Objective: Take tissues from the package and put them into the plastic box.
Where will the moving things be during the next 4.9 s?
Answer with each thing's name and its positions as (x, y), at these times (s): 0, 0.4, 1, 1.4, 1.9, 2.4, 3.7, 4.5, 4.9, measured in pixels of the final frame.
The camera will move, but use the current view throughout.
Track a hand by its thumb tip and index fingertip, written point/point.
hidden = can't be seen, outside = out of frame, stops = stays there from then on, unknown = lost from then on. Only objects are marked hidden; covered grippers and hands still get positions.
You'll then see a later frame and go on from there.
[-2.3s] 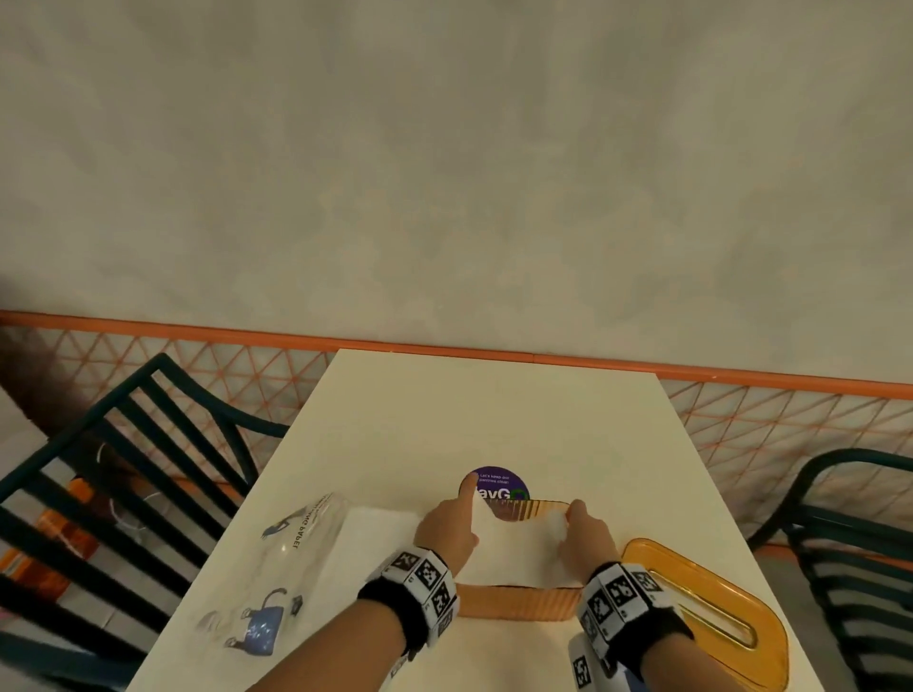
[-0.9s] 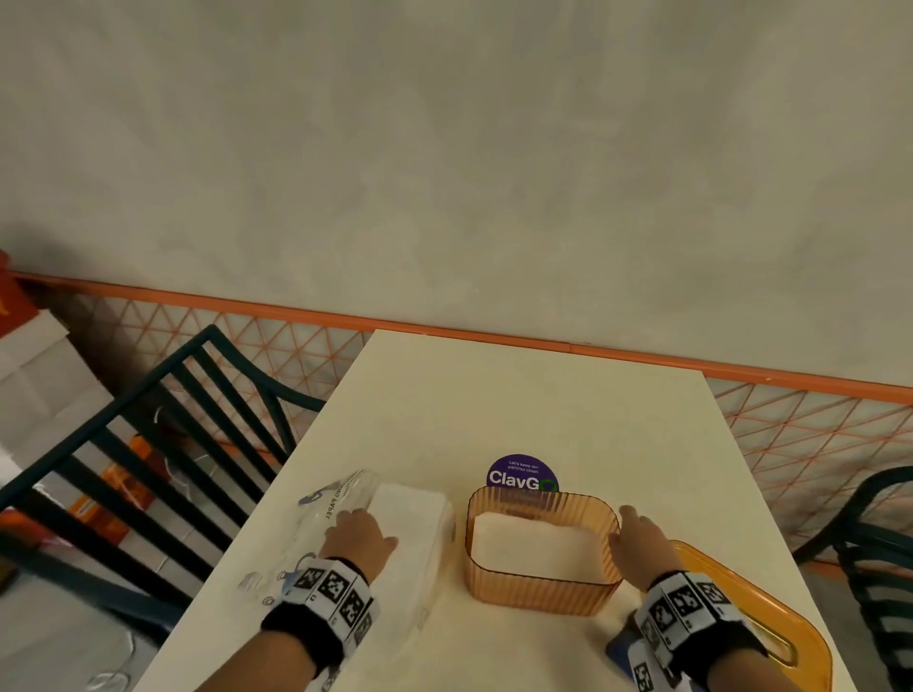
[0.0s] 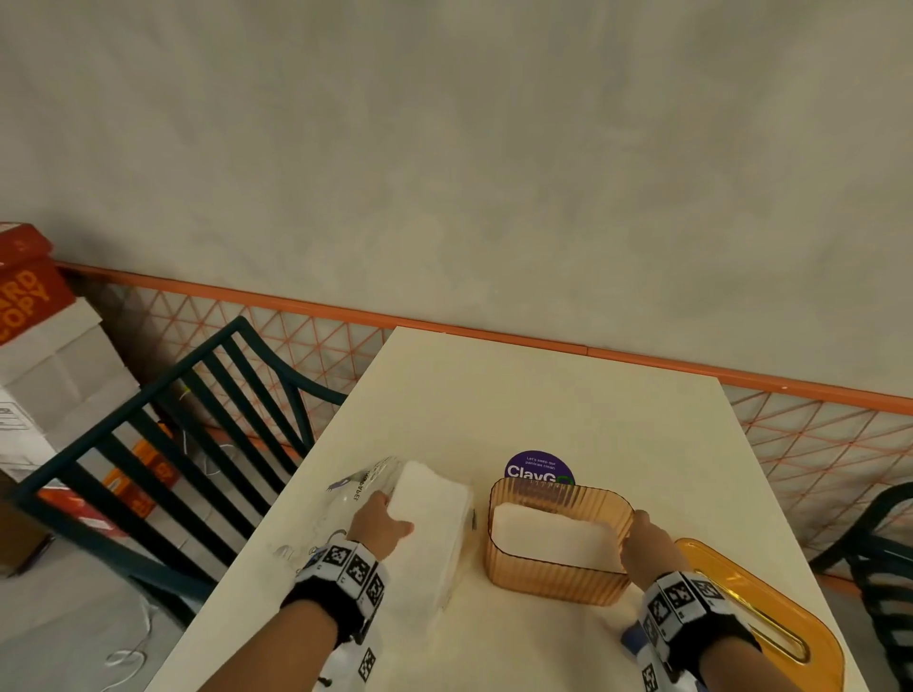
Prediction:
bunch of white tissues: (422, 532) (415, 505) (401, 500) (402, 539) (526, 481) (564, 520) (562, 530) stops
bunch of white tissues: hidden hidden hidden hidden hidden (425, 523) (425, 523) (406, 513) (425, 488)
left hand: (411, 523)/(385, 501) (405, 495)/(405, 465) (361, 470)/(362, 460) (368, 529)/(363, 506) (471, 471)/(458, 435) (501, 507)/(519, 475) (418, 531)/(382, 507) (393, 497)/(387, 472) (411, 473)/(404, 439)
right hand: (631, 541)/(633, 525) (551, 463)/(560, 439) (451, 463)/(445, 451) (461, 548)/(455, 519) (585, 491)/(593, 462) (615, 531)/(611, 497) (628, 548)/(640, 498) (613, 498)/(622, 470) (438, 490)/(453, 450)

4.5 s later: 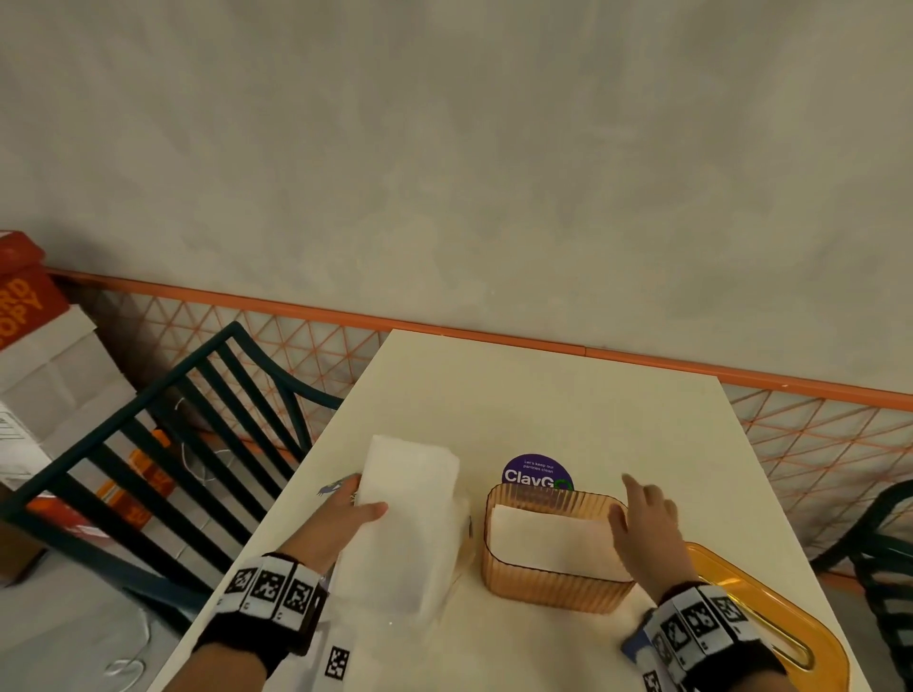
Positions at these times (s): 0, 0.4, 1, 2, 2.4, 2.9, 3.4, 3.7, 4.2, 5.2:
bunch of white tissues: (399, 522) (417, 497) (365, 493) (398, 531) (409, 518) (420, 485) (452, 493) (490, 497) (555, 514) (556, 537)
left hand: (387, 506)/(380, 480) (403, 482)/(396, 447) (355, 472)/(379, 475) (379, 523)/(371, 469) (387, 518)/(377, 473) (362, 474)/(358, 465) (391, 467)/(414, 483) (438, 465)/(459, 486) (502, 492)/(493, 478) (530, 495)/(532, 488)
right hand: (611, 504)/(620, 474) (431, 499)/(447, 458) (456, 459)/(435, 480) (422, 532)/(414, 483) (424, 513)/(429, 470) (458, 471)/(452, 449) (509, 486)/(493, 467) (539, 489)/(527, 468) (610, 501)/(604, 488) (592, 535)/(573, 504)

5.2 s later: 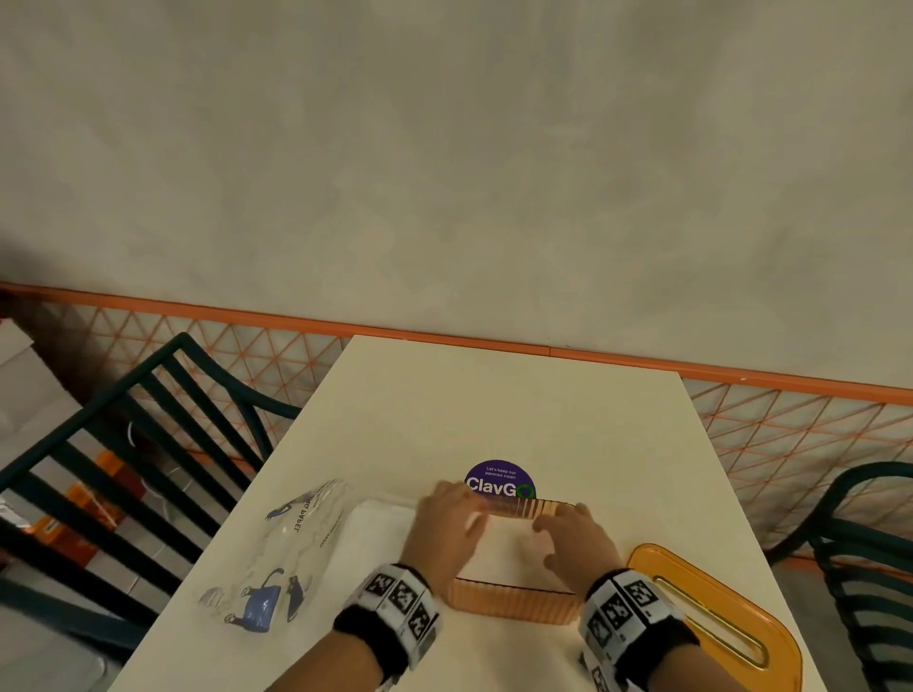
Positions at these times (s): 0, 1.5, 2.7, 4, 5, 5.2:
bunch of white tissues: (365, 554) (356, 560) (470, 514) (515, 557) (505, 567) (505, 567)
left hand: (483, 508)/(487, 499) (354, 548)/(356, 529) (424, 488)/(437, 468) (485, 538)/(493, 525) (360, 567)/(338, 532) (352, 562)/(339, 529)
right hand: (549, 544)/(531, 512) (556, 532)/(583, 483) (527, 471)/(516, 463) (554, 564)/(544, 534) (571, 549)/(591, 522) (570, 550)/(590, 524)

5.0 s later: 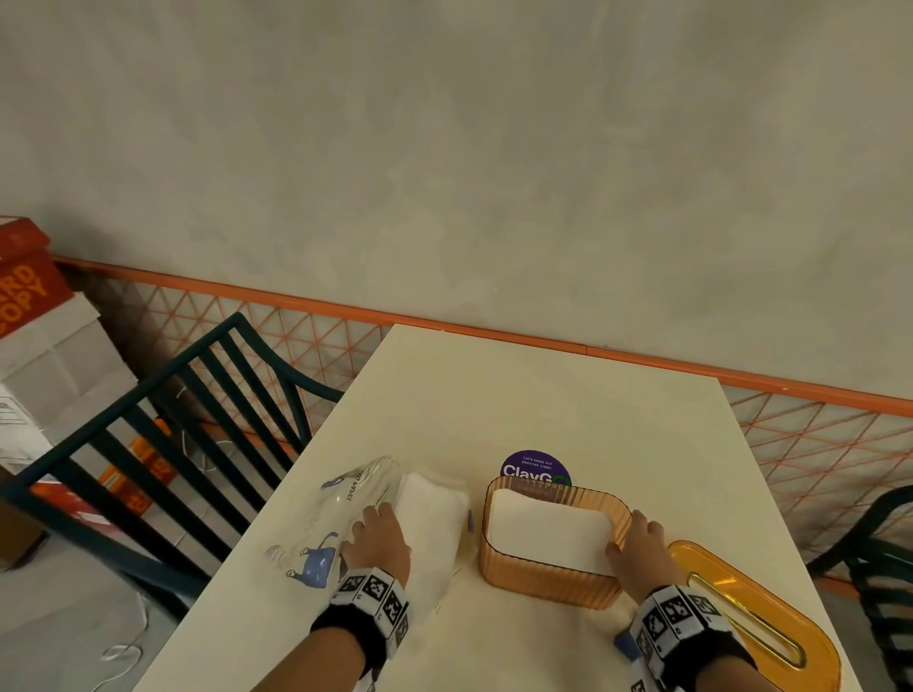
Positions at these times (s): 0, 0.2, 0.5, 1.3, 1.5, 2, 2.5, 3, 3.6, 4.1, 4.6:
bunch of white tissues: (427, 534) (428, 533) (429, 532) (488, 524) (518, 497) (553, 481) (576, 520) (579, 523) (577, 522) (579, 534) (579, 534)
bunch of white tissues: hidden hidden hidden hidden hidden hidden (448, 502) (448, 502) (448, 502) (448, 502) (453, 523)
left hand: (405, 538)/(385, 503) (398, 532)/(385, 500) (401, 530)/(387, 510) (478, 484)/(498, 452) (467, 447)/(475, 440) (499, 456)/(477, 411) (515, 500)/(517, 437) (505, 546)/(542, 506) (514, 539)/(538, 507) (419, 548)/(387, 546) (408, 551)/(390, 520)
right hand: (610, 537)/(630, 513) (609, 537)/(629, 515) (608, 534)/(628, 515) (500, 453)/(502, 456) (547, 450)/(537, 446) (579, 459)/(574, 455) (606, 527)/(610, 513) (596, 553)/(571, 492) (596, 561)/(576, 511) (598, 524)/(623, 492) (593, 522)/(625, 484)

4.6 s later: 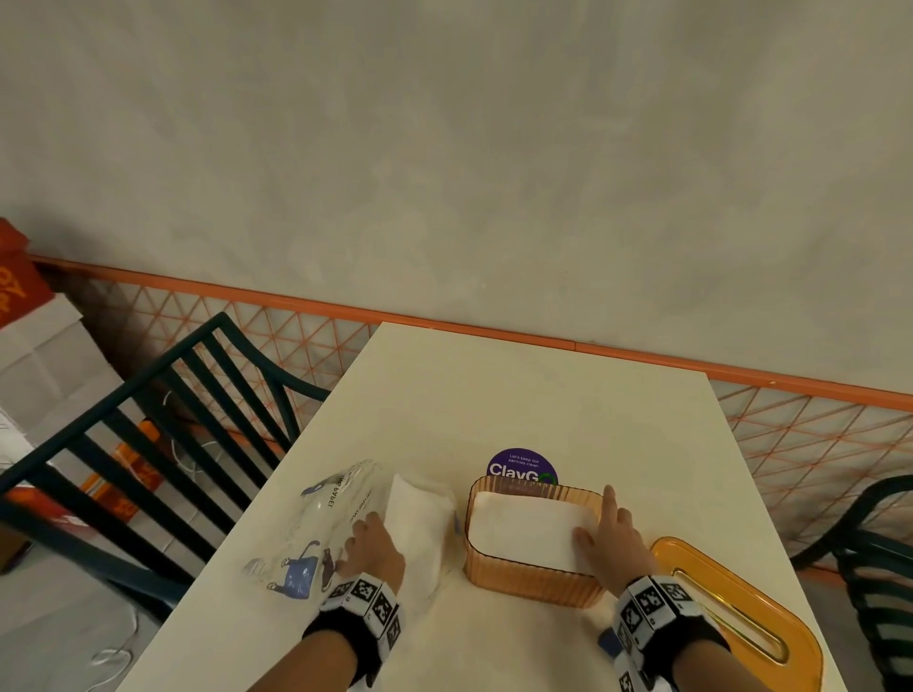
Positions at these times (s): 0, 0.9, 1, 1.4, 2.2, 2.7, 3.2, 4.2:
bunch of white tissues: (417, 532) (458, 514) (482, 522) (522, 497) (556, 516) (555, 522) (545, 527) (530, 547)
left hand: (392, 553)/(374, 521) (449, 488)/(466, 454) (485, 494)/(505, 457) (492, 475)/(496, 466) (478, 504)/(485, 447) (480, 542)/(523, 510) (488, 547)/(519, 514) (401, 560)/(367, 527)
right hand: (577, 521)/(610, 482) (519, 416)/(517, 397) (495, 438)/(496, 425) (570, 460)/(562, 454) (583, 536)/(608, 478) (581, 552)/(548, 505) (579, 566)/(543, 517) (572, 524)/(593, 479)

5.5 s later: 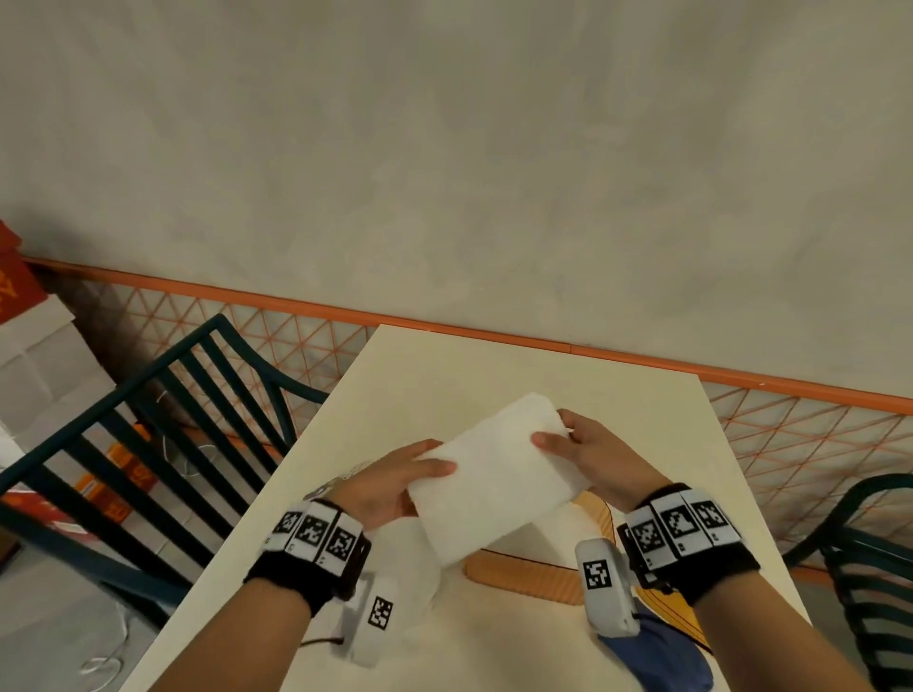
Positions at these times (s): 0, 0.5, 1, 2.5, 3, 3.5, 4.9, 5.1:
bunch of white tissues: (495, 478) (535, 488) (547, 520) stops
bunch of white tissues: hidden hidden (414, 534) (414, 534) (426, 539) (425, 543) (545, 503) (549, 479)
left hand: (462, 467)/(466, 451) (481, 471)/(461, 429) (493, 496)/(515, 445) (407, 563)/(368, 539) (399, 561)/(378, 531) (408, 565)/(378, 552) (499, 482)/(496, 456) (498, 467)/(497, 452)
right hand: (530, 434)/(526, 423) (588, 482)/(609, 438) (591, 523)/(600, 474) (579, 510)/(588, 477) (576, 512)/(586, 478) (575, 511)/(585, 478) (563, 512)/(575, 481) (581, 488)/(592, 465)

